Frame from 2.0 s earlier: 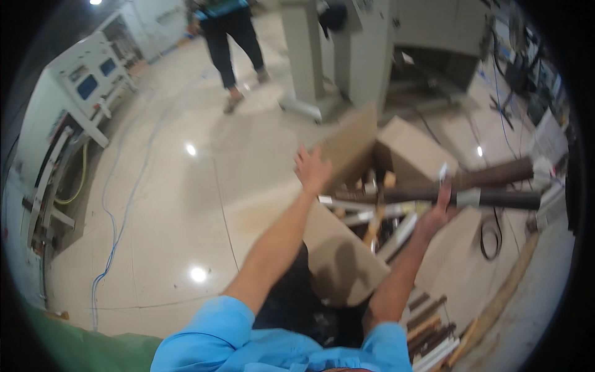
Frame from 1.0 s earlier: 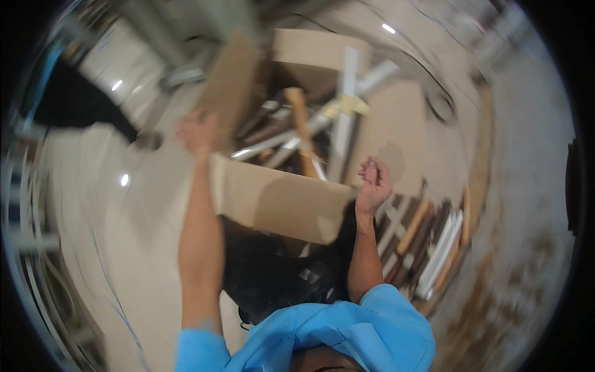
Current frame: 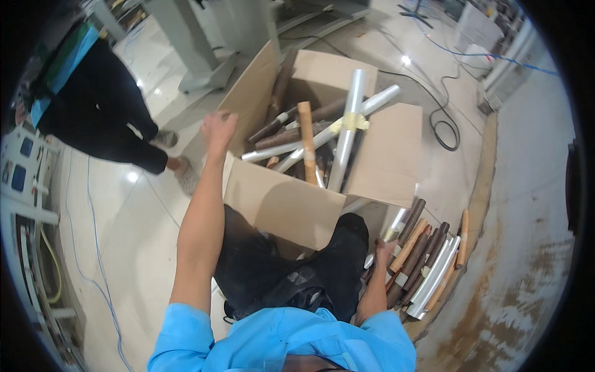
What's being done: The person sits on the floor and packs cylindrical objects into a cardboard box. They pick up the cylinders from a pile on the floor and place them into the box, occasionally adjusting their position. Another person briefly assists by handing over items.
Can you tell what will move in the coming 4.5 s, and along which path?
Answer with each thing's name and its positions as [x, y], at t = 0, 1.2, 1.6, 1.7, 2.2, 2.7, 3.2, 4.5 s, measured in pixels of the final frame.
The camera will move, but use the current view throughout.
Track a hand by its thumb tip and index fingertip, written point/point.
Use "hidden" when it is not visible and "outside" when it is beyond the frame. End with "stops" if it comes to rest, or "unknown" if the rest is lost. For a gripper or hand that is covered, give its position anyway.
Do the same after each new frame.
cardboard box: [307, 144] [315, 150] [311, 146] [307, 146] [300, 149] [290, 150] [297, 149] [324, 146]
taped brown woodgrain roll: [409, 265] [411, 268] [407, 269] [411, 263] [462, 201] [290, 118] [255, 150] [269, 132]
orange woodgrain roll: [409, 245] [409, 245] [410, 244] [410, 242] [466, 182] [285, 123] [254, 160] [265, 167]
left hand: [235, 116]/[226, 113] [214, 114]/[207, 113] [221, 116]/[214, 114] [225, 116]/[219, 113] [231, 114]/[226, 113] [236, 115]/[231, 114] [219, 113]/[210, 110] [225, 112]/[237, 103]
right hand: [377, 240]/[398, 236] [393, 263]/[410, 268] [380, 260]/[403, 264] [384, 260]/[405, 261] [414, 209]/[435, 195] [291, 148]/[296, 128] [286, 171]/[292, 162] [387, 259]/[399, 261]

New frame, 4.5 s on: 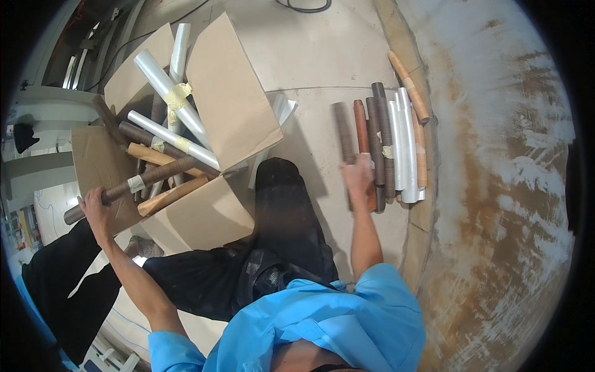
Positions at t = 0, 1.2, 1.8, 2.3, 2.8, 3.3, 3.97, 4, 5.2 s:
taped brown woodgrain roll: [135, 184] [113, 131] [173, 110] [185, 108] stops
bunch of taped brown rolls: [361, 153] [345, 149] [340, 153] [354, 125] [113, 175] [111, 192] [146, 167] [148, 167] [64, 297]
reddish-brown roll: [363, 149] [363, 149] [363, 149] [363, 149] [363, 149] [363, 149] [312, 138] [310, 139] [384, 130]
taped dark brown roll: hidden [365, 165] [365, 165] [365, 165] [365, 165] [365, 165] [365, 165] [365, 165] [356, 144]
left hand: [104, 204]/[103, 189] [154, 131]/[140, 131] [205, 154]/[199, 159] [202, 152]/[196, 158] [120, 181]/[117, 182] [127, 159]/[128, 162] [159, 175]/[140, 166] [156, 172]/[140, 167] [124, 164]/[126, 164]
right hand: [342, 166]/[357, 156] [336, 151]/[363, 133] [335, 153]/[359, 135] [345, 123]/[367, 114] [186, 117]/[206, 72] [155, 180]/[158, 158] [304, 156]/[318, 152] [301, 158]/[316, 154] [359, 142]/[379, 130]

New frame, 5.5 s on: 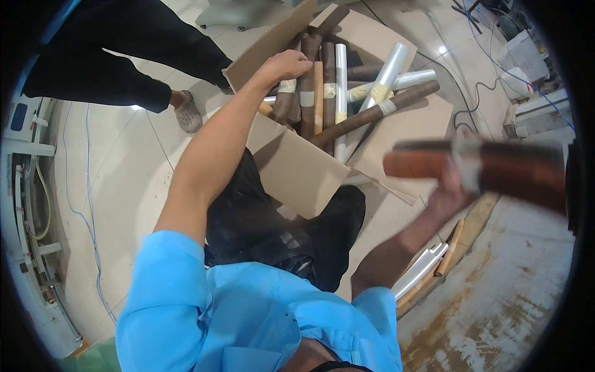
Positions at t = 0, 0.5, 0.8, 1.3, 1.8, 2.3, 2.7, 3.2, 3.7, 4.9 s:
reddish-brown roll: [474, 174] [270, 95] [272, 83] [301, 85] [304, 90] [285, 116] [283, 118] stops
taped dark brown roll: [474, 152] [275, 85] [281, 78] [314, 80] [289, 94] [296, 112] [298, 110] [306, 115] stops
long dark brown roll: [422, 248] [422, 248] [422, 248] hidden hidden hidden hidden hidden hidden [363, 75]
left hand: [313, 65]/[303, 63] [240, 49]/[241, 56] [236, 34]/[231, 38] [296, 43]/[296, 45] [289, 48]/[287, 51] [290, 91]/[281, 86] [301, 79]/[294, 74] [314, 89]/[311, 79] [313, 90]/[310, 77] [307, 81]/[301, 74]
right hand: [452, 163]/[478, 140] [288, 123]/[300, 98] [292, 121]/[310, 93] [310, 129]/[339, 103] [304, 122]/[321, 97] [312, 128]/[315, 111] [320, 123]/[328, 114] [365, 159]/[373, 155] [364, 159]/[373, 153] [347, 85]/[386, 72]

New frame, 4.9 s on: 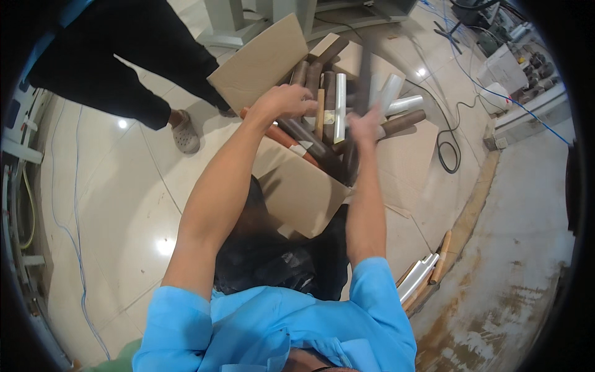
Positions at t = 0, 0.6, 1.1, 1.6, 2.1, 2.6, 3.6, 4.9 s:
taped brown woodgrain roll: [390, 127] [390, 127] [390, 127] [390, 127] [390, 127] [390, 127] [390, 127] [369, 107]
long dark brown roll: [361, 102] [338, 98] [335, 114] stops
silver film roll: hidden hidden [382, 198] [346, 123] stops
silver and orange roll pair: hidden [403, 288] [403, 288] [403, 288] [397, 285] [376, 280] [409, 268] [300, 67]
left hand: [316, 108]/[308, 101] [321, 116]/[316, 110] [316, 138]/[313, 124] [331, 159]/[335, 146] [340, 196]/[351, 176] [345, 188]/[348, 171] [394, 207]/[387, 186] [300, 87]/[256, 38]
right hand: [347, 112]/[381, 99] [337, 115]/[346, 110] [354, 190]/[357, 199] [415, 256]/[423, 264] [393, 289]/[413, 294] [364, 283]/[379, 293] [388, 267]/[401, 262] [351, 106]/[351, 109]

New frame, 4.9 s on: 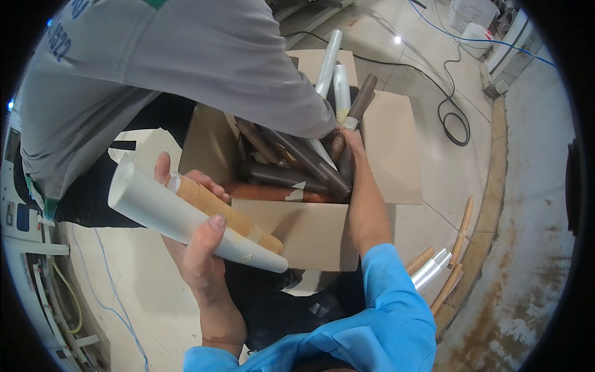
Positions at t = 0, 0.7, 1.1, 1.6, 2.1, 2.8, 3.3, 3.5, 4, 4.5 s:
taped brown woodgrain roll: [353, 119] [352, 120] [365, 105] [363, 127] [352, 77] [358, 64] hidden hidden hidden hidden
silver and orange roll pair: [200, 219] [393, 139] [370, 103] [333, 105] [322, 78] [318, 84] [315, 92] stops
left hand: [222, 220]/[171, 153] [340, 139]/[284, 72] [342, 87]/[312, 65] [342, 108]/[327, 90] [340, 98]/[315, 84] [312, 108]/[309, 107] [315, 130]/[311, 124] [316, 148]/[319, 144] [314, 164]/[316, 159] [309, 168]/[309, 164]
right hand: [335, 125]/[336, 126] [325, 155]/[338, 118] [336, 145]/[340, 121] [333, 138]/[342, 113] [334, 112]/[339, 97] [351, 129]/[355, 117] [330, 166]/[330, 157] [309, 178]/[319, 160] [319, 168]/[322, 172] [313, 170]/[325, 175]

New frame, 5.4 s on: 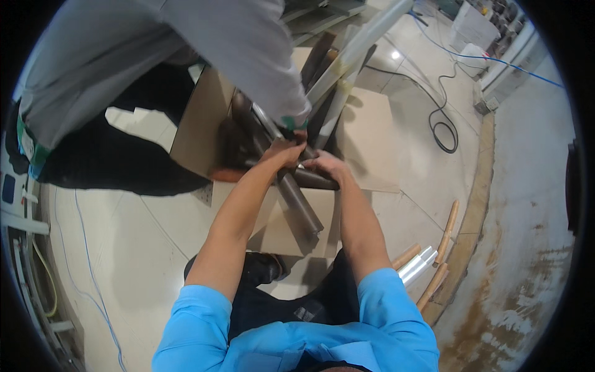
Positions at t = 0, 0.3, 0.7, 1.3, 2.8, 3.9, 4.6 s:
taped dark brown roll: [302, 177] [299, 180] [304, 172] [307, 107] [400, 75] [455, 98] [408, 91]
brown roll with yellow core: [302, 151] [289, 113] [332, 131] stops
thin white film roll: hidden hidden hidden [315, 118] [362, 132] [406, 88] [353, 123]
translucent white film roll: hidden hidden hidden hidden [298, 165] [309, 118] [326, 82]
left hand: [291, 160]/[300, 145] [312, 130]/[314, 105] [296, 126]/[302, 112] [317, 119]/[315, 95] [310, 169]/[321, 161] [315, 119]/[320, 91] [344, 88]/[337, 60]
right hand: [302, 165]/[307, 159] [301, 174]/[302, 161] [312, 181]/[312, 166] [362, 93]/[325, 102] [384, 95]/[386, 78] [491, 89]/[472, 61] [378, 94]/[399, 72]

